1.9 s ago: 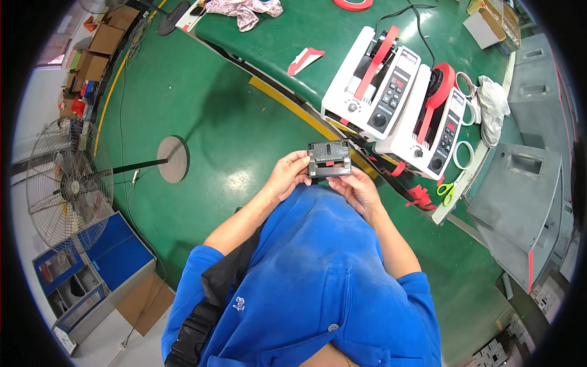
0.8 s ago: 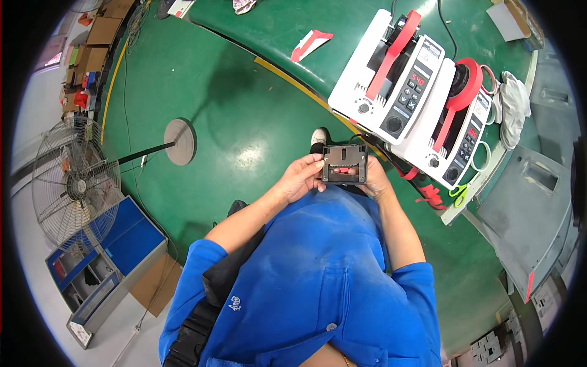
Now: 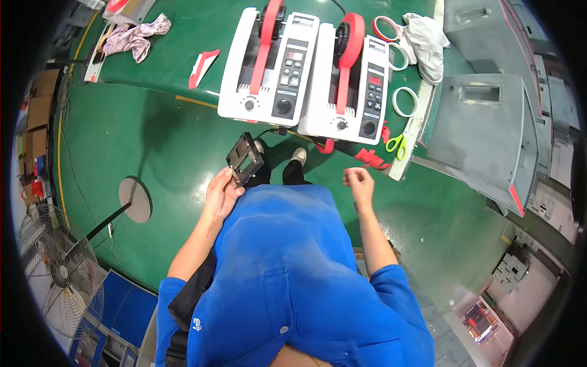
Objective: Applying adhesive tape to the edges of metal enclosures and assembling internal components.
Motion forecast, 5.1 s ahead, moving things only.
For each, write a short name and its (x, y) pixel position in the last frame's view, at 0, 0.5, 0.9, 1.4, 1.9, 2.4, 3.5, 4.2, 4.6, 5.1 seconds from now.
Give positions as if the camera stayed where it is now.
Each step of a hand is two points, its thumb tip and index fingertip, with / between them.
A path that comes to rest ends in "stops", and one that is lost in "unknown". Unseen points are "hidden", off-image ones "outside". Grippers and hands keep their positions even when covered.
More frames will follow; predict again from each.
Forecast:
black cutter blade module with cable: (245, 159) (247, 157) (252, 162) (245, 159) (230, 165) (235, 150) (245, 156) (233, 158) (250, 160) (257, 164)
left hand: (228, 170)/(236, 165) (229, 168)/(237, 165) (234, 174)/(240, 169) (233, 172)/(242, 170) (221, 172)/(229, 166) (224, 156)/(221, 149) (241, 165)/(243, 164) (225, 170)/(223, 163) (240, 180)/(237, 168) (239, 168)/(240, 155)
right hand: (348, 169)/(347, 170) (390, 133)/(392, 133) (385, 132)/(390, 132) (342, 163)/(341, 156) (246, 155)/(242, 149) (232, 136)/(240, 128) (271, 158)/(271, 154) (257, 166)/(254, 163) (265, 165)/(258, 162) (267, 168)/(273, 143)

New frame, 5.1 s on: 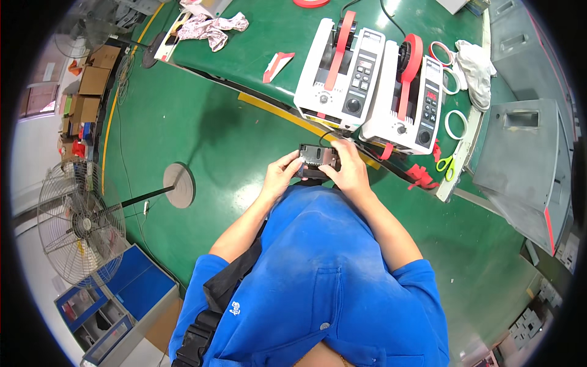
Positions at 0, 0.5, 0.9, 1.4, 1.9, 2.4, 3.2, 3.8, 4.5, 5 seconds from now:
black cutter blade module with cable: (317, 161) (320, 151) (316, 135) (316, 131) (316, 130) (314, 125) (320, 124) (315, 119) (320, 122) (320, 120)
left hand: (300, 160)/(302, 151) (301, 151)/(304, 143) (298, 128)/(301, 127) (298, 123)/(301, 124) (295, 119)/(301, 124) (291, 113)/(304, 119) (311, 118)/(318, 115) (286, 123)/(279, 110) (306, 122)/(303, 91) (308, 117)/(298, 88)
right hand: (326, 166)/(336, 144) (329, 160)/(343, 141) (325, 151)/(320, 146) (326, 142)/(321, 141) (330, 136)/(321, 137) (331, 129)/(321, 131) (332, 130)/(323, 137) (337, 121)/(324, 130) (335, 123)/(328, 131) (337, 124)/(329, 124)

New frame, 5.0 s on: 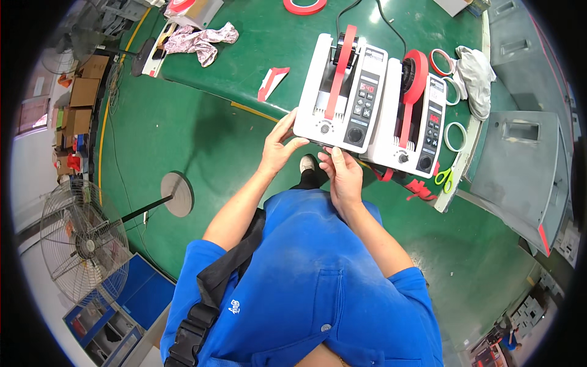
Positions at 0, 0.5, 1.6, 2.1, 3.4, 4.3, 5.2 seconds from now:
small piece of red tape: hidden hidden hidden (320, 142) (268, 116) (272, 84) hidden
left hand: (307, 141)/(296, 110) (305, 142)/(313, 122) (315, 146)/(315, 143) (317, 140)/(316, 141) (265, 116)/(265, 120) (272, 87)/(271, 88) (310, 124)/(307, 101)
right hand: (337, 149)/(328, 148) (346, 154)/(343, 140) (364, 188)/(362, 178) (354, 150)/(368, 111) (352, 151)/(359, 115) (365, 147)/(377, 115) (364, 146)/(375, 113)

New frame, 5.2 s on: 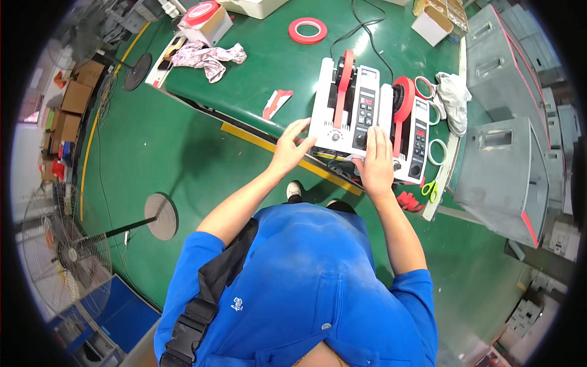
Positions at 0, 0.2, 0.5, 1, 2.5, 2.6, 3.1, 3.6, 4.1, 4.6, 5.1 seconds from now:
yellow-green scissors: (431, 189) (431, 189) (431, 189) (431, 189) (438, 194) (440, 203) (392, 195) (362, 148) (373, 176) (360, 169) (355, 163)
left hand: (314, 139)/(311, 119) (305, 147)/(303, 134) outside outside (323, 159)/(314, 150) (328, 155)/(317, 146) (330, 156)/(325, 152) (328, 153)/(330, 152) (323, 170)/(324, 167) stops
right hand: (360, 160)/(372, 129) (360, 157)/(372, 130) (370, 193)/(377, 178) (379, 214)/(381, 201) (434, 196)/(437, 191) (434, 205)/(439, 197) (383, 188)/(401, 168) (363, 153)/(365, 129) (357, 181)/(368, 165) (350, 177)/(365, 174) (346, 173)/(363, 170)

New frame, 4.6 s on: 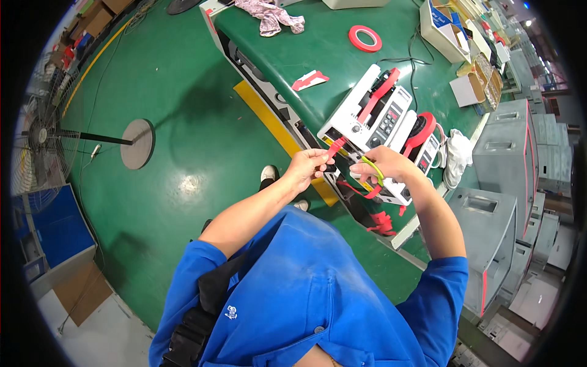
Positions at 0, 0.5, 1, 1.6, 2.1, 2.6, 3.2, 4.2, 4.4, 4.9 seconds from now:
black cutter blade module with cable: (330, 170) (330, 170) (330, 170) (330, 170) (330, 170) (330, 170) (330, 170) (320, 163) (316, 161) (309, 163)
yellow-green scissors: (367, 165) (366, 158) (365, 156) (372, 170) (391, 223) (411, 224) (406, 228) (406, 220) stops
crumpled strip of red tape: (336, 147) (337, 150) (336, 150) (323, 161) (375, 208) (403, 213) (412, 209) stops
left hand: (328, 155)/(330, 154) (327, 157)/(330, 157) (328, 159)/(331, 159) (315, 168)/(318, 167) (365, 213)/(367, 209) (360, 225)/(361, 218) (293, 173)/(292, 167) (301, 166)/(299, 160) (295, 166)/(292, 159) (290, 165)/(288, 159)
right hand: (354, 169)/(365, 175) (352, 165)/(365, 170) (351, 162)/(367, 170) (360, 175)/(368, 168) (378, 214)/(390, 213) (408, 216)/(412, 218) (403, 222)/(407, 226) (338, 206)/(339, 200) (344, 172)/(341, 170) (348, 161)/(344, 159)

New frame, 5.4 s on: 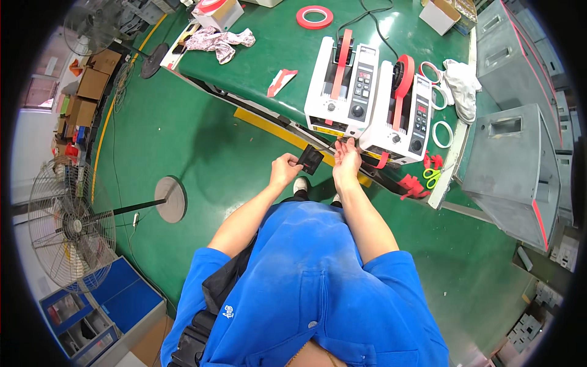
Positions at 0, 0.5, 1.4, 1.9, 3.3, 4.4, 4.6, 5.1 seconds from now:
black cutter blade module with cable: (310, 160) (309, 160) (309, 135) (308, 144) (331, 202) (333, 190) stops
left hand: (299, 166)/(295, 162) (298, 166)/(293, 162) (299, 128)/(309, 121) (292, 143)/(301, 138) (310, 214)/(305, 211) (314, 209)/(314, 192) (315, 213)/(315, 194) (311, 207)/(310, 189)
right hand: (352, 138)/(348, 139) (351, 140)/(343, 140) (346, 141)/(343, 139) (350, 158)/(346, 158) (352, 198)/(357, 180) (347, 196)/(354, 165) (347, 196)/(349, 167) (346, 198)/(345, 171)

